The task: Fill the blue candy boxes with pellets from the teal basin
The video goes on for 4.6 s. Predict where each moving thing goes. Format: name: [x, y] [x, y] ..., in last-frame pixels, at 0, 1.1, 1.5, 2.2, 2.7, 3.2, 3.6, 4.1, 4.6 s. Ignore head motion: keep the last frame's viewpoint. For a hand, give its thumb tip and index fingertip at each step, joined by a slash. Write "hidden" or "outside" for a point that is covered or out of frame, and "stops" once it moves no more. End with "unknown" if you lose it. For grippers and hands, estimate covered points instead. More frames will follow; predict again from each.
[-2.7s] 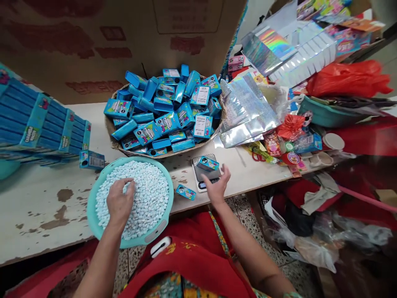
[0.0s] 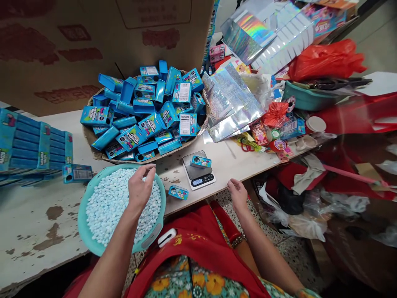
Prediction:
blue candy box: [178, 193] [189, 183] [199, 165] [199, 165] [189, 169] [138, 192] [135, 182] outside [20, 244]
blue candy box: [200, 162] [54, 219] [50, 220] [53, 221] stops
left hand: [154, 169]/[156, 167] [49, 214]/[39, 224] [70, 214]/[46, 213] [109, 194]/[108, 189] [113, 199]/[116, 193] [106, 195]/[108, 192] [104, 202]/[98, 187] outside unknown
right hand: [229, 182]/[231, 180] [186, 190]/[189, 181] [199, 172]/[205, 161] [222, 178]/[226, 171] [185, 177]/[189, 168] [129, 203]/[130, 191] [127, 195]/[132, 181] [97, 155]/[88, 139] [105, 156]/[110, 156]

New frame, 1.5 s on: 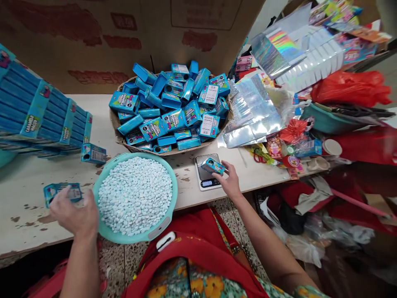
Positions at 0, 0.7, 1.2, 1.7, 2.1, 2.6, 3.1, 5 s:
blue candy box: [214, 166] [214, 166] [207, 168] [159, 180] [158, 170] outside [32, 211] [32, 211]
blue candy box: hidden hidden hidden hidden hidden hidden [133, 141] [127, 206]
left hand: [90, 190]/[69, 185] [131, 178]/[129, 174] [136, 183]/[137, 178] [129, 178]/[132, 176] [130, 184]/[125, 169] outside unknown
right hand: [216, 173]/[222, 163] [237, 182]/[239, 176] [205, 174]/[209, 166] [153, 189]/[154, 178] [152, 181]/[157, 169] [124, 138]/[120, 121] [139, 140]/[140, 141] [121, 217]/[125, 201]

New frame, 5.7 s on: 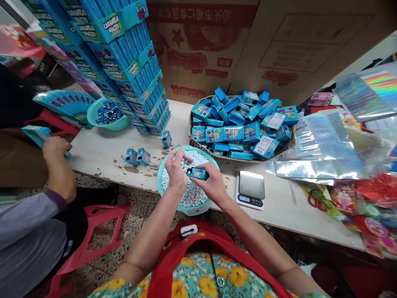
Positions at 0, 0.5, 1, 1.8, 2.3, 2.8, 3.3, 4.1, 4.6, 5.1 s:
blue candy box: [197, 173] [200, 172] [213, 168] [203, 172] [200, 169] [200, 166] [199, 165] [203, 168] [240, 173] [261, 179]
left hand: [182, 149]/[184, 155] [188, 152]/[190, 156] [195, 154]/[193, 152] [192, 151]/[190, 154] [185, 145]/[185, 149] [185, 140]/[187, 148] [185, 139]/[189, 149] [182, 142]/[187, 152] [202, 166]/[195, 159] [201, 166]/[196, 158]
right hand: [190, 177]/[195, 168] [195, 178]/[199, 170] [210, 172]/[214, 163] [200, 176]/[203, 168] [195, 171]/[198, 163] [195, 168]/[199, 160] [194, 166]/[198, 159] [202, 170]/[206, 162] [242, 174]/[247, 168] [273, 159]/[287, 152]

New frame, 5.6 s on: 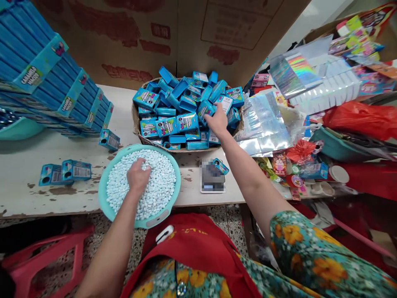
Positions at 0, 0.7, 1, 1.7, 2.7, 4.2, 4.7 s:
blue candy box: [207, 112] [192, 195] [200, 187] [150, 174] [150, 172] [151, 178] [153, 175]
left hand: [147, 166]/[147, 162] [130, 158]/[135, 157] [134, 161]/[138, 162] [114, 150]/[120, 156] [117, 146]/[126, 150] [114, 153]/[118, 158] [115, 148]/[121, 157]
right hand: [207, 116]/[216, 105] [195, 205]/[194, 189] [194, 193]/[200, 182] [138, 181]/[144, 168] [140, 176]/[144, 164] [139, 184]/[144, 171] [140, 178]/[146, 167]

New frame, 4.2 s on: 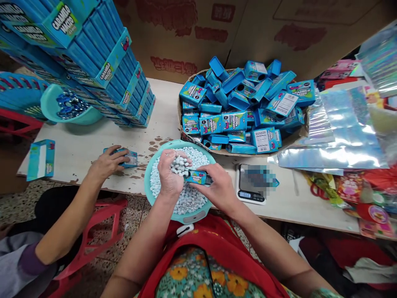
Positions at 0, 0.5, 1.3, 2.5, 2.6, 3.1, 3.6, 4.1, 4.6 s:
blue candy box: [263, 178] [263, 178] [263, 178] [263, 178] [263, 178] [219, 173] [229, 170] [262, 174] [263, 174]
blue candy box: [197, 177] [199, 175] [198, 175] [231, 192] stops
left hand: [177, 151]/[178, 157] [178, 147]/[181, 156] [187, 147]/[188, 154] [205, 165]/[201, 166] [204, 165]/[200, 166] [197, 154]/[210, 157] unknown
right hand: [190, 183]/[196, 172] [193, 179]/[200, 168] [196, 179]/[202, 168] [250, 194]/[269, 189] [264, 186]/[285, 184] [225, 181]/[226, 171] [230, 178]/[235, 167] [266, 181]/[274, 173] [297, 194]/[293, 191]

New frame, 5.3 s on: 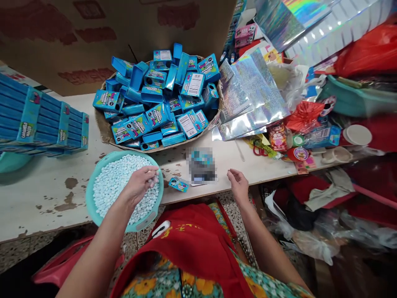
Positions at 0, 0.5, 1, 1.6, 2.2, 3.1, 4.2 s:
blue candy box: [202, 158] [202, 157] [157, 173] [162, 174] [198, 161] [202, 159] [188, 155]
blue candy box: [178, 185] [178, 185] [178, 185] [178, 185] [178, 185] [180, 194] [213, 180]
left hand: [157, 170]/[157, 169] [165, 158]/[168, 162] [133, 163]/[141, 164] [139, 163]/[146, 165] [134, 160]/[136, 167] [135, 168]/[138, 170] [180, 162]/[180, 160]
right hand: [229, 172]/[230, 170] [199, 164]/[205, 155] [151, 181]/[149, 172] [156, 182]/[156, 172] [192, 169]/[197, 159] [179, 199]/[182, 191] [209, 185]/[215, 179]

